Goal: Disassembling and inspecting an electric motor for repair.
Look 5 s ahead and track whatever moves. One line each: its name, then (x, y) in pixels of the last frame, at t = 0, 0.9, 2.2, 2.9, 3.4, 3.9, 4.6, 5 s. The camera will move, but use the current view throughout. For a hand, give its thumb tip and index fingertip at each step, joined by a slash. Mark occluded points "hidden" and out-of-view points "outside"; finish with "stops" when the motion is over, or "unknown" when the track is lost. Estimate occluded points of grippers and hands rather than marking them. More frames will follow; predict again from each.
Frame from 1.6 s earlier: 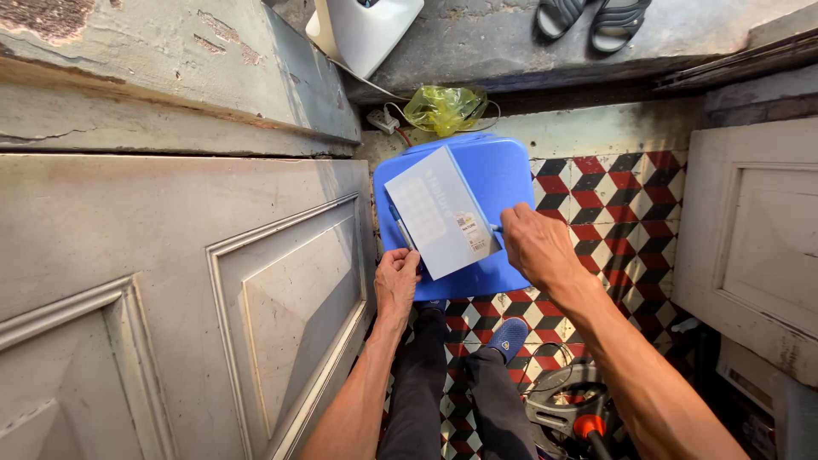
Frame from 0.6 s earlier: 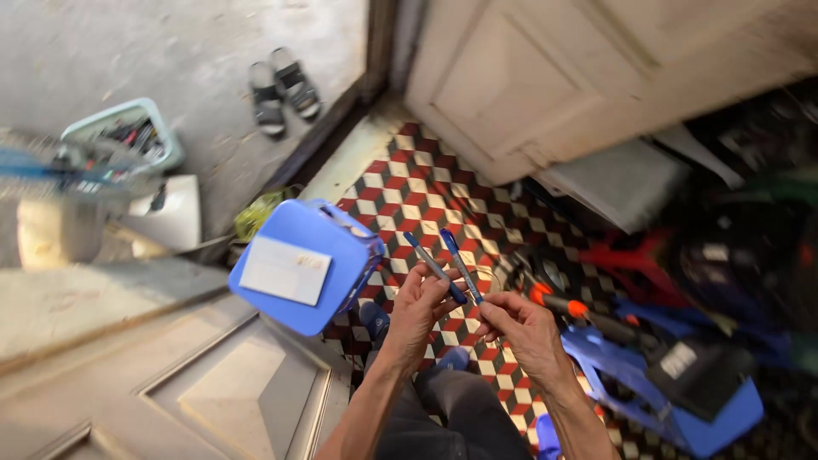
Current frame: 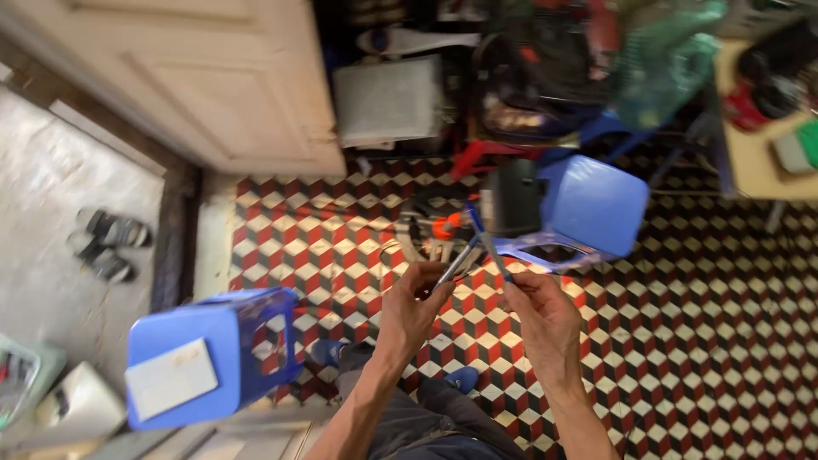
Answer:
marker with bright blue cap: (487, 241) (628, 288) outside outside outside outside outside outside
gray marker with dark blue ends: (455, 263) (556, 300) (709, 223) (738, 231) (669, 145) (666, 164) stops
left hand: (448, 285)/(442, 267) (615, 271)/(608, 260) outside outside (817, 138)/(786, 124) outside outside outside
right hand: (509, 289)/(510, 280) (627, 331)/(608, 323) outside outside outside outside outside outside

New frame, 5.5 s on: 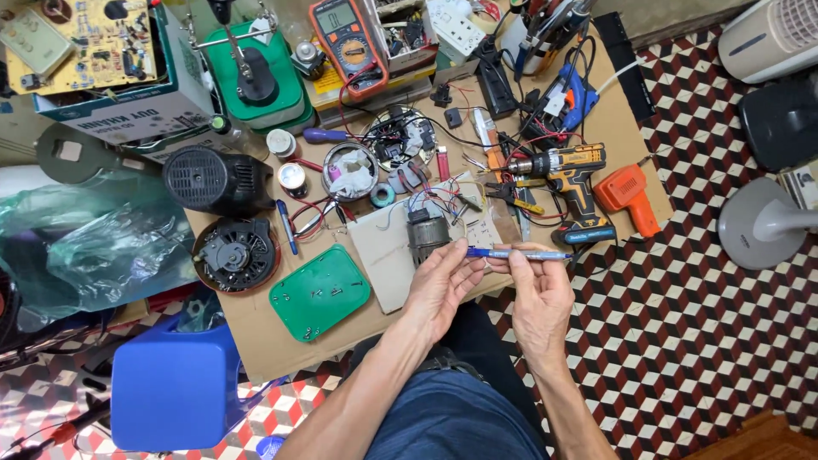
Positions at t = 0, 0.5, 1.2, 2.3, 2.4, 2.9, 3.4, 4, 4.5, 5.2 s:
marker with bright blue cap: (518, 254) (527, 247) (606, 250) (611, 152) (604, 158) (599, 187) (590, 203) (578, 206) (576, 202) (569, 208)
small gray electric motor with shaft and wires: (428, 238) (428, 238) (427, 241) (471, 228) (476, 228) (498, 231) (498, 228) (491, 229) stops
left hand: (460, 244)/(463, 245) (478, 239)/(476, 238) (448, 265)/(404, 246) (471, 248)/(468, 228) (470, 247)/(477, 228) (488, 251)/(501, 231) (501, 249)/(486, 218) (496, 250)/(482, 223) stops
right hand: (518, 256)/(514, 246) (537, 245)/(532, 242) (599, 227)/(588, 227) (581, 170)/(566, 154) (571, 175)/(557, 162) (564, 199)/(546, 185) (546, 221)/(538, 210) (537, 226)/(528, 212) (534, 224)/(526, 211) (530, 228)/(521, 218)

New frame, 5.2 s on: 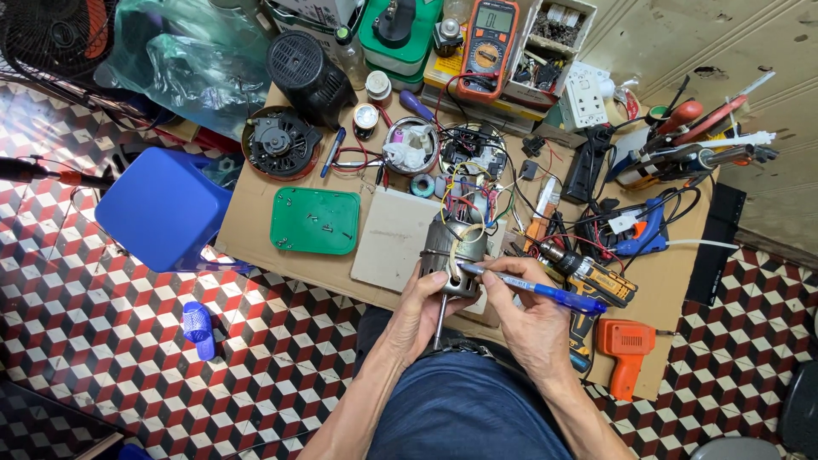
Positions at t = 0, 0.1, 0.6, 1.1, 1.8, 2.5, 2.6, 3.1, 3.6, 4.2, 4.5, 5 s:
marker with bright blue cap: (532, 287) (534, 286) (532, 283) (534, 278) (531, 275) (530, 273) (533, 271) (529, 269) (621, 272) (544, 308) (478, 256) (483, 234)
small gray electric motor with shaft and wires: (454, 257) (454, 257) (453, 257) (452, 256) (452, 255) (453, 257) (454, 257) (452, 256) (419, 245) (406, 244) stops
left hand: (443, 274)/(455, 252) (443, 274)/(455, 252) (443, 274)/(455, 250) (441, 273)/(454, 251) (441, 271)/(454, 251) (442, 272)/(456, 252) (443, 273)/(456, 252) (442, 273)/(453, 252) (430, 272)/(409, 244) (414, 271)/(389, 226) (403, 267)/(381, 226) (467, 266)/(473, 260)
right hand: (488, 279)/(489, 266) (490, 280)/(491, 268) (492, 276)/(494, 264) (489, 267)/(491, 255) (489, 265)/(492, 253) (489, 266)/(491, 254) (490, 265)/(490, 254) (486, 263)/(487, 252) (576, 257)/(571, 254) (520, 293)/(521, 280) (484, 256)/(488, 227) (480, 247)/(480, 219)

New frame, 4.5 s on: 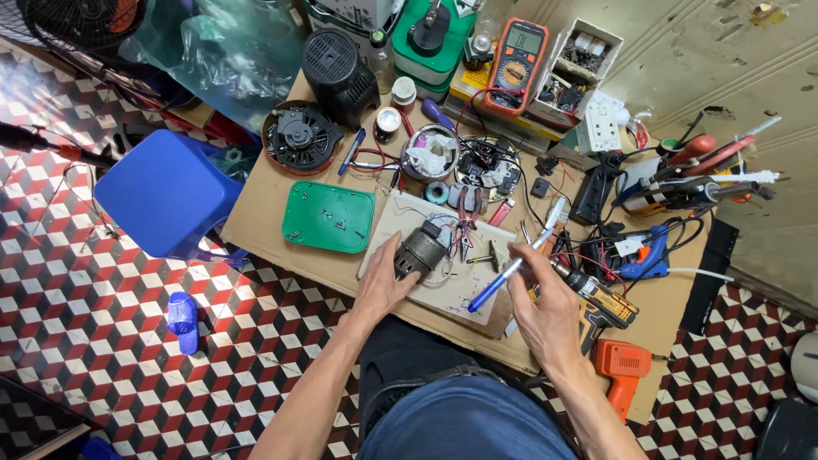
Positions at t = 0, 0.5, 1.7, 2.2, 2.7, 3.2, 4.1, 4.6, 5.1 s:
marker with bright blue cap: (506, 273) (514, 252) (576, 256) (551, 260) (540, 253) (691, 165) hidden hidden hidden
small gray electric motor with shaft and wires: (421, 253) (427, 254) (427, 254) (427, 254) (427, 254) (437, 234) (433, 233) (428, 239) (423, 242)
left hand: (419, 276)/(401, 233) (496, 282)/(499, 276) (512, 270)/(510, 254) (515, 274)/(515, 260) (523, 271)/(518, 257) (450, 246)/(431, 212) (441, 249)/(421, 226) (433, 250)/(415, 229) (393, 236)/(390, 226)
right hand: (512, 274)/(519, 246) (510, 265)/(515, 238) (586, 247)/(574, 244) (552, 255)/(547, 254) (529, 259)/(517, 270) (700, 174)/(713, 177) (660, 148)/(678, 151) (657, 144)/(668, 150) (757, 131)/(742, 134)

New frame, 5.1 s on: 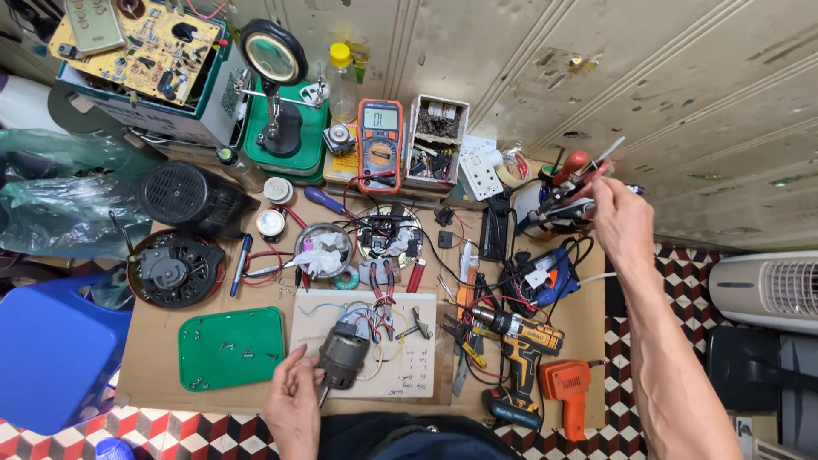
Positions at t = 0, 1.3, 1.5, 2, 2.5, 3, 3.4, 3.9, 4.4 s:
gray marker with dark blue ends: (240, 264) (240, 264) (240, 264) (232, 273) (380, 349) (381, 410) (402, 368) (368, 371) (385, 349)
left hand: (307, 363)/(303, 349) (334, 378)/(305, 356) (248, 318)/(236, 313) (228, 301)/(219, 305) (345, 395)/(340, 372) (260, 325)/(276, 322) (261, 376)/(285, 360) (318, 397)/(321, 381) (364, 389)/(319, 364)
right hand: (600, 182)/(592, 180) (414, 394)/(418, 390) (408, 394)/(413, 392) (405, 380)/(409, 385) (378, 376)/(374, 366) (388, 427)/(396, 419) (399, 388)/(391, 361) (359, 380)/(362, 360) (373, 365)/(372, 352)

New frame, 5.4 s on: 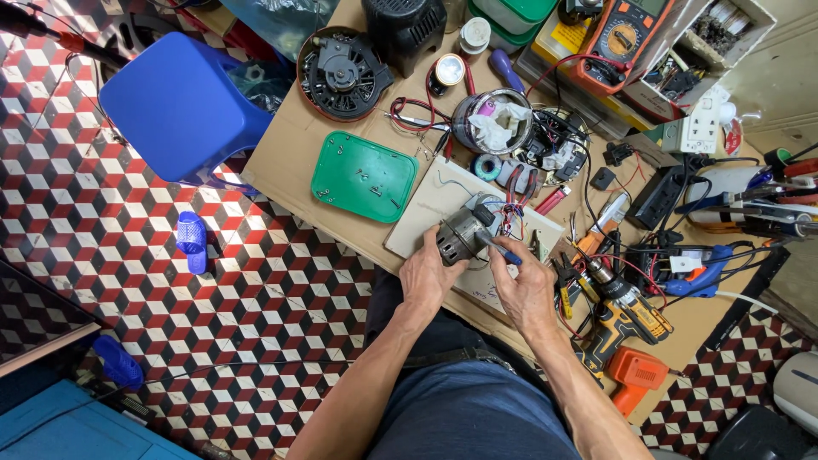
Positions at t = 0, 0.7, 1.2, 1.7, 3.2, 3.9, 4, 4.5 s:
gray marker with dark blue ends: (500, 249) (593, 308) (579, 306) (564, 295) (800, 221) hidden hidden hidden
small gray electric motor with shaft and wires: (464, 234) (472, 237) (472, 237) (472, 237) (426, 202) (445, 219) (450, 218) (448, 226)
left hand: (465, 265)/(434, 226) (491, 238)/(500, 226) (515, 242)/(521, 232) (523, 241)/(528, 228) (438, 208)/(428, 184) (419, 218)/(416, 208) (415, 221)/(413, 209) (425, 259)/(411, 243)
right hand: (494, 252)/(498, 238) (585, 307)/(585, 291) (579, 313)/(584, 302) (558, 297)/(566, 286) (793, 214)/(790, 228) (804, 232)/(809, 231) (811, 225)/(814, 229) (644, 295)/(663, 281)

